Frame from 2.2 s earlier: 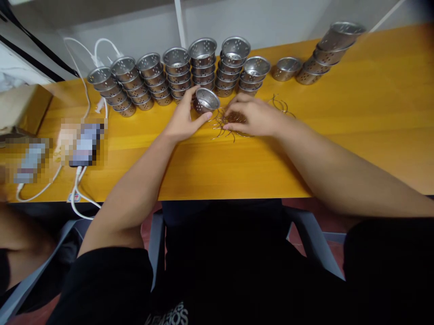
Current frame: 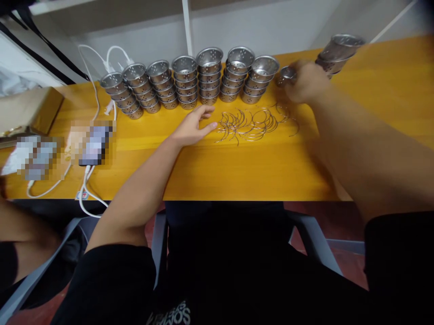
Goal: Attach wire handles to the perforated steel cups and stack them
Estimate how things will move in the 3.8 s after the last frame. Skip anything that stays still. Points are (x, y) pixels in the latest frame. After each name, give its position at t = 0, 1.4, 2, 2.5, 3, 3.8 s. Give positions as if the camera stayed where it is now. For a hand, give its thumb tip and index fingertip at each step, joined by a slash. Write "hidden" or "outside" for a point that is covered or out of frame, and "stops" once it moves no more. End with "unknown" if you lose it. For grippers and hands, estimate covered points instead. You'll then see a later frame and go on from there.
perforated steel cup: (287, 77) (216, 115) (216, 114) (219, 115) (217, 114) (216, 111)
left hand: (214, 127)/(215, 110) (222, 130)/(220, 101) (220, 132)/(221, 100) (221, 133)/(224, 102) (220, 131)/(221, 100) (222, 129)/(219, 101)
right hand: (287, 82)/(290, 69) (210, 133)/(208, 124) (212, 134)/(221, 126) (217, 124)/(228, 122) (222, 119)/(230, 117) (218, 130)/(217, 120)

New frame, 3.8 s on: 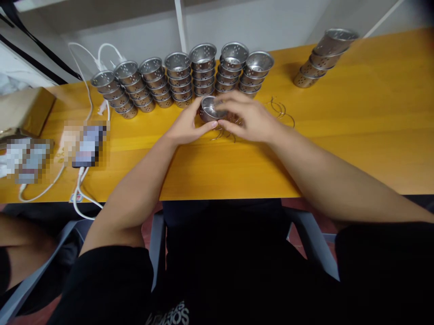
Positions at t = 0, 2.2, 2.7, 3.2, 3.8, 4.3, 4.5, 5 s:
perforated steel cup: (210, 109) (260, 50) stops
perforated steel cup: (337, 42) (334, 41) hidden hidden (209, 111) (210, 115) (211, 114) (212, 118)
left hand: (216, 128)/(213, 99) (209, 124)/(209, 107) (209, 124)/(209, 106) (213, 126)/(210, 102) (219, 125)/(214, 97) (213, 129)/(217, 104) (214, 128)/(219, 104) (217, 129)/(220, 107)
right hand: (213, 128)/(212, 118) (318, 46)/(365, 7) unknown

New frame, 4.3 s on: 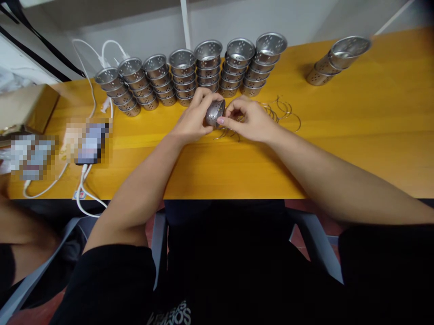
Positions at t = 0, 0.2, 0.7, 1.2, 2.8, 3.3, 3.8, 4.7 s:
perforated steel cup: (215, 113) (216, 112) (217, 116) (211, 114) (276, 83) stops
perforated steel cup: (348, 51) (348, 51) (348, 51) (348, 51) (348, 51) (340, 37) (325, 12) (218, 108)
left hand: (217, 127)/(222, 102) (218, 126)/(224, 102) (221, 127)/(225, 106) (220, 131)/(217, 103) (213, 123)/(213, 100) (214, 124)/(213, 101) (216, 124)/(214, 99) (220, 123)/(221, 91)
right hand: (214, 125)/(226, 122) (212, 127)/(227, 122) (213, 127)/(229, 122) (217, 120)/(233, 116) (273, 84)/(270, 80) unknown

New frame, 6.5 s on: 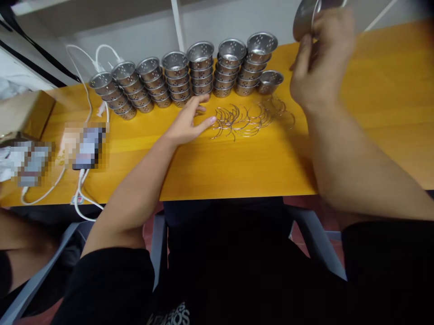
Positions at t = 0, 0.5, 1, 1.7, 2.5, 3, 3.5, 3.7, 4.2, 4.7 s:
perforated steel cup: (310, 18) (273, 71) (275, 73) stops
perforated steel cup: (322, 58) (322, 58) (322, 58) (332, 44) (355, 11) (210, 107) (207, 113) (208, 112) (208, 113) (212, 113)
left hand: (212, 122)/(209, 99) (211, 124)/(209, 101) (211, 125)/(209, 103) (210, 126)/(209, 104) (212, 125)/(209, 103) (217, 130)/(212, 90) (219, 132)/(213, 100) (217, 131)/(213, 99) (216, 132)/(215, 97) (219, 130)/(219, 100)
right hand: (304, 38)/(289, 46) (273, 84)/(267, 84) (273, 85)/(273, 82) unknown

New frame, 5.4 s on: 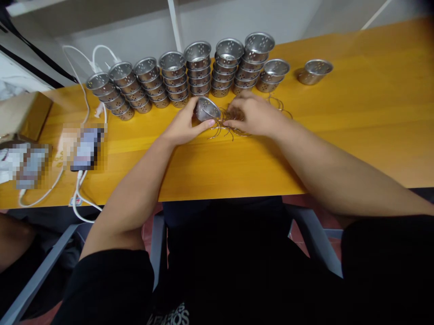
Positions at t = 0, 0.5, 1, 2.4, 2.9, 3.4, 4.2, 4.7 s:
perforated steel cup: (207, 111) (227, 75) hidden (281, 61) stops
perforated steel cup: (315, 72) (315, 72) hidden hidden (313, 71) (281, 83) (207, 111) (207, 116)
left hand: (214, 126)/(208, 99) (214, 125)/(210, 98) (212, 126)/(209, 106) (208, 126)/(209, 110) (208, 126)/(209, 110) (211, 124)/(209, 104) (220, 129)/(212, 97) (214, 132)/(213, 103)
right hand: (218, 125)/(225, 115) (229, 101)/(225, 100) unknown

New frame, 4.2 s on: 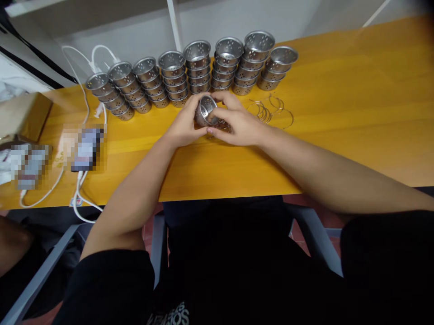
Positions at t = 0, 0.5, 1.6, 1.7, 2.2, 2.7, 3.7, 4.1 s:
perforated steel cup: (206, 111) (206, 115) (202, 108) (202, 108) (207, 106) (322, 12) (285, 49) (284, 47)
left hand: (219, 129)/(211, 96) (214, 132)/(213, 102) (210, 127)/(201, 98) (210, 127)/(201, 96) (211, 124)/(210, 97) (208, 122)/(206, 99) (207, 125)/(207, 104) (207, 124)/(206, 105)
right hand: (205, 135)/(203, 125) (206, 135)/(209, 122) (222, 119)/(228, 113) (222, 121)/(229, 115) (213, 126)/(209, 123) (304, 37)/(293, 35) (283, 66)/(275, 62) (275, 73)/(273, 56)

